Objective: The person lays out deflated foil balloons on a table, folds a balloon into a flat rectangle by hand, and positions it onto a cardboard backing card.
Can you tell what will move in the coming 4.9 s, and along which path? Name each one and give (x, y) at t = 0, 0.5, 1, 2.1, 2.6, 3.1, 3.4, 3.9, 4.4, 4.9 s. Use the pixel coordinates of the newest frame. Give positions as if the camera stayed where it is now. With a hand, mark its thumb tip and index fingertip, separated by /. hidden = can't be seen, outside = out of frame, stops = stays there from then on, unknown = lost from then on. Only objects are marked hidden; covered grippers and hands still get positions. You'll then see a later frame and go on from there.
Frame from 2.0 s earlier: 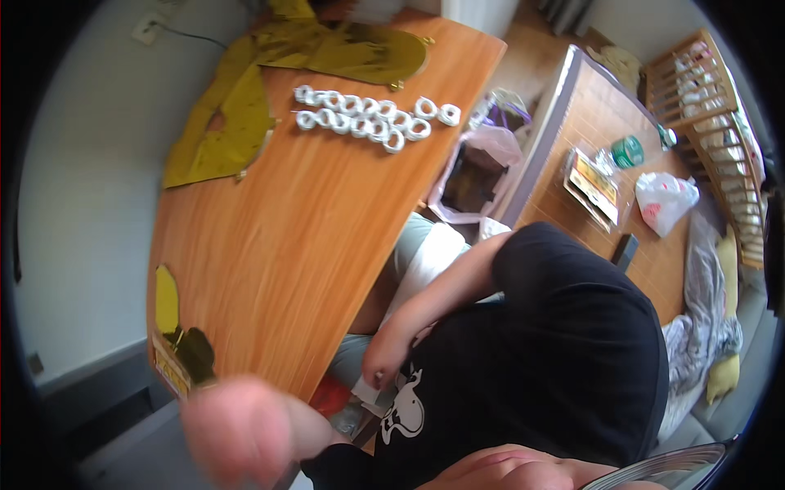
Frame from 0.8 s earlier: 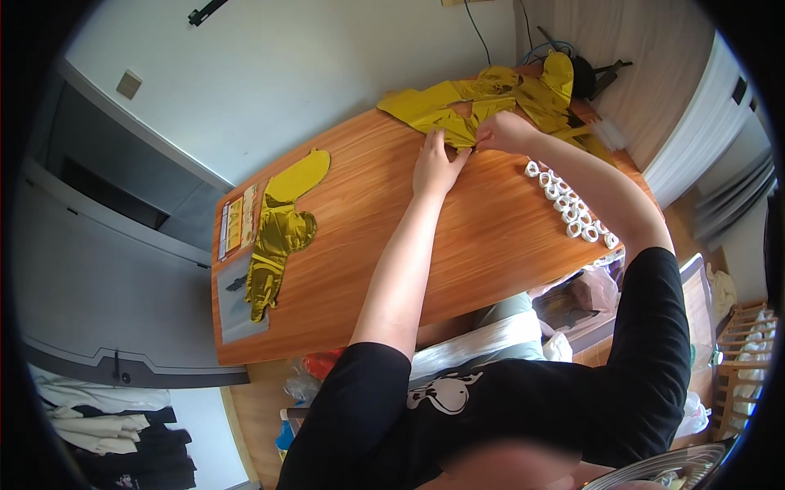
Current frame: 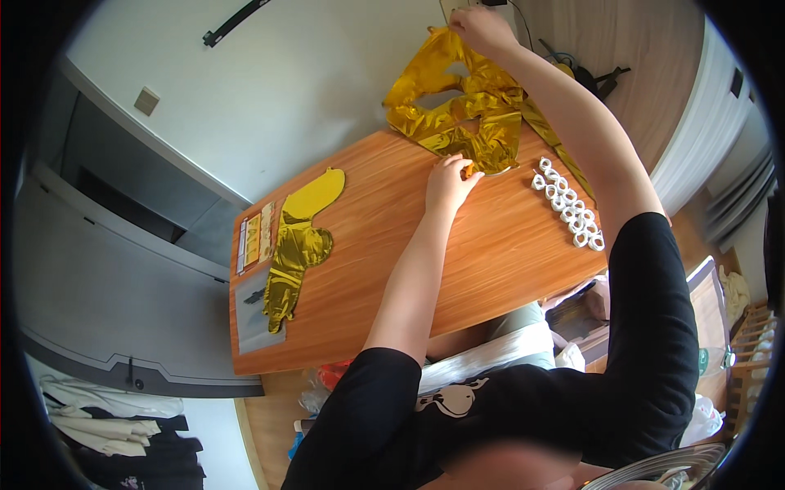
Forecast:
gold foil letter A balloon: (451, 78) (442, 88) (500, 420) (458, 260) (452, 279) (376, 318) (338, 336) (301, 381) stops
gold foil letter F balloon: (298, 243) (298, 243) (298, 243) (298, 243) (298, 243) (298, 243) (298, 243) (304, 232) (325, 195) (349, 121)
left hand: (481, 173)/(467, 161) (475, 166)/(430, 138) (475, 346)/(464, 311) (436, 283)/(419, 245) (437, 322)/(411, 273) (364, 318)/(348, 302) (308, 313)/(286, 304) (292, 315)/(273, 310) (281, 324)/(272, 321) (285, 316)/(274, 311)
right hand: (452, 23)/(456, 13) (483, 104)/(470, 96) (542, 452)/(528, 457) (416, 155)/(418, 142) (438, 245)/(441, 219) (399, 239)/(404, 208) (344, 237)/(348, 218) (282, 309)/(284, 301) (307, 175)/(318, 193) (336, 163)/(328, 157)

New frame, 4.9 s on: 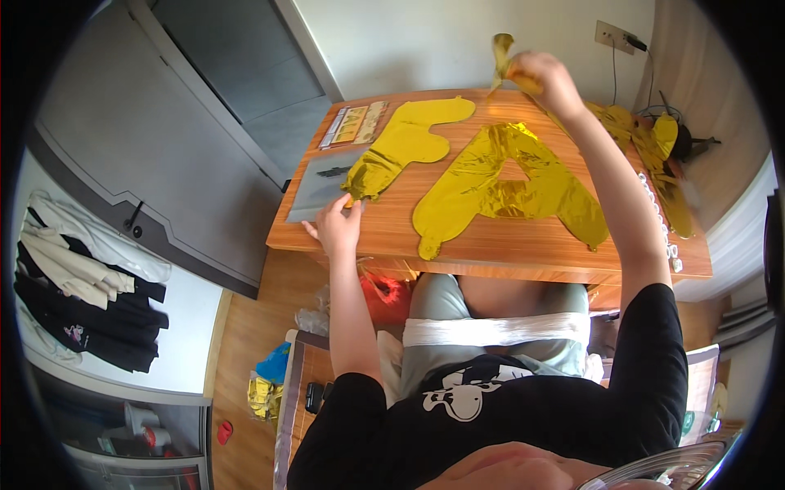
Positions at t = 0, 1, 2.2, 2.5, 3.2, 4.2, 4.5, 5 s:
gold foil letter F balloon: (507, 64) (527, 180) (538, 164) stops
left hand: (359, 202)/(347, 194) (398, 217)/(397, 210) (400, 219)/(398, 212) (402, 222)/(401, 212) (550, 198)/(559, 193) (665, 204)/(664, 199) (665, 206)/(665, 202) (668, 206)/(672, 192)
right hand: (515, 76)/(511, 68) (538, 276)/(523, 240) (537, 261)/(528, 238) (537, 263)/(526, 241) (669, 228)/(671, 222) (677, 209)/(673, 213) stops

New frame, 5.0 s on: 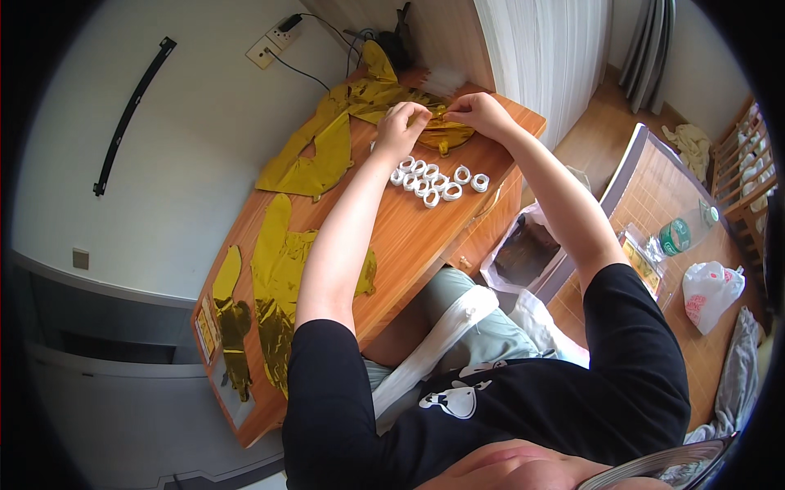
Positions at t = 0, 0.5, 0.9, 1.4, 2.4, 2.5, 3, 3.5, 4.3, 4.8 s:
gold foil letter balloon with tabs: (420, 103) (433, 113) (438, 115) (422, 104) (298, 217) (315, 237) (310, 345) (319, 373) (296, 276) (295, 284)
left hand: (434, 127)/(425, 110) (437, 125)/(432, 118) (439, 126)/(434, 124) (443, 125)/(431, 126) (266, 149)/(304, 119) (268, 194)/(306, 162) (319, 368)/(355, 315) (372, 372)/(356, 363) (281, 258)/(249, 240) (299, 283)/(274, 258)
right hand: (447, 117)/(449, 114) (448, 115)/(452, 116) (449, 111)/(452, 113) (445, 101)/(442, 95) (454, 347)/(430, 338) (452, 349)/(419, 321) (342, 307)/(332, 295) (343, 363)/(311, 357) (295, 207)/(284, 179) (334, 251)/(323, 241)

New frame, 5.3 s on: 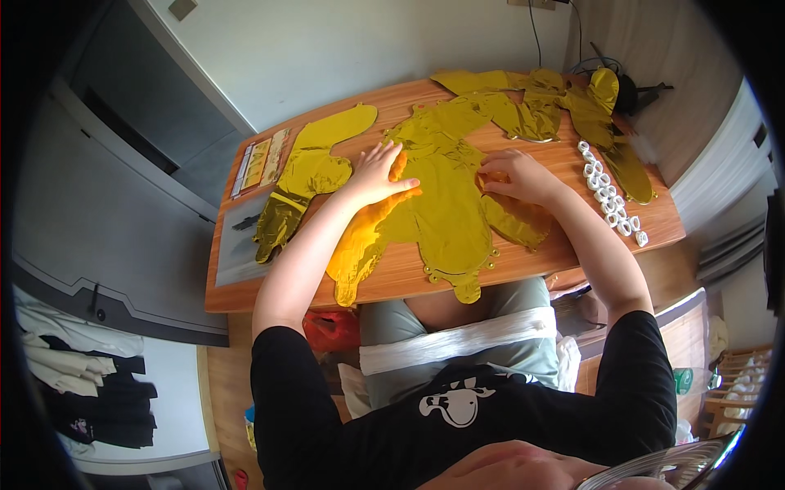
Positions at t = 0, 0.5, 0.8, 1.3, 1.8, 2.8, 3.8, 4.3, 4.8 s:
left hand: (419, 184)/(398, 143) (397, 218)/(381, 160) unknown

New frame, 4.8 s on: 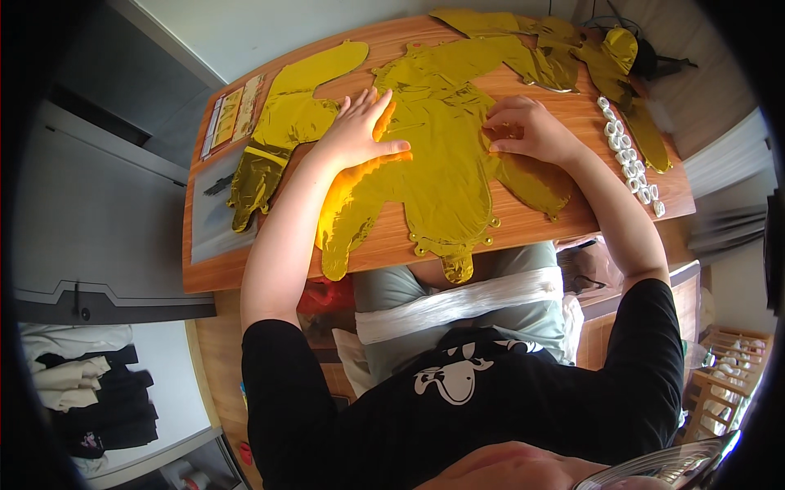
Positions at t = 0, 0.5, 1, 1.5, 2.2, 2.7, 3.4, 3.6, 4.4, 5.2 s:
right hand: (500, 148)/(492, 125) (498, 142)/(493, 123) (484, 85)/(483, 82) (461, 44)/(477, 41) (395, 55)/(411, 38) (430, 67)/(425, 53) (421, 71)/(430, 62) (422, 73)/(424, 57) (423, 76)/(424, 53) (508, 117)/(528, 102)

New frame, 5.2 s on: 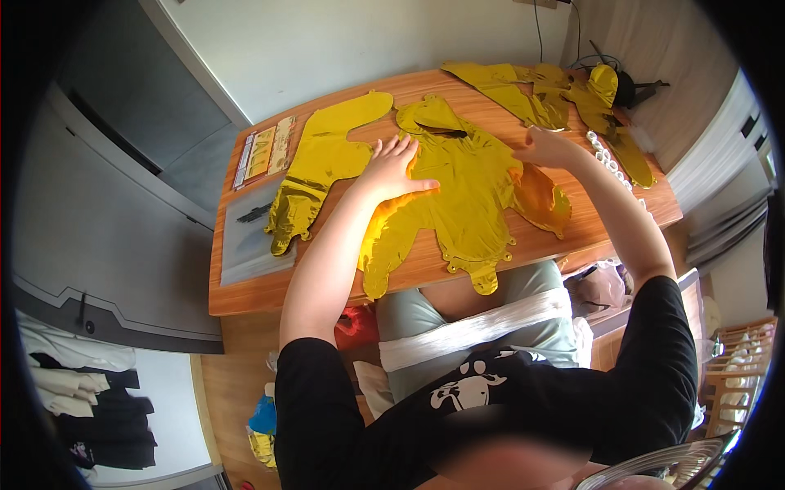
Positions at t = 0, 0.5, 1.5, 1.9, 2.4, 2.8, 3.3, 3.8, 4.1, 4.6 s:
gold foil letter A balloon: (405, 218) (413, 211) (412, 209) (409, 213) (410, 213) (410, 215) (398, 209) (400, 194) (398, 200) (410, 196)
gold foil letter balloon with tabs: (464, 186) (462, 188) (456, 185) (450, 190) (451, 196) stops
right hand: (513, 158)/(528, 143) (534, 181)/(538, 169) (474, 151)/(470, 137) (465, 165)/(458, 147) (456, 173)/(455, 138) (454, 179)/(454, 140) (450, 183)/(449, 143) stops

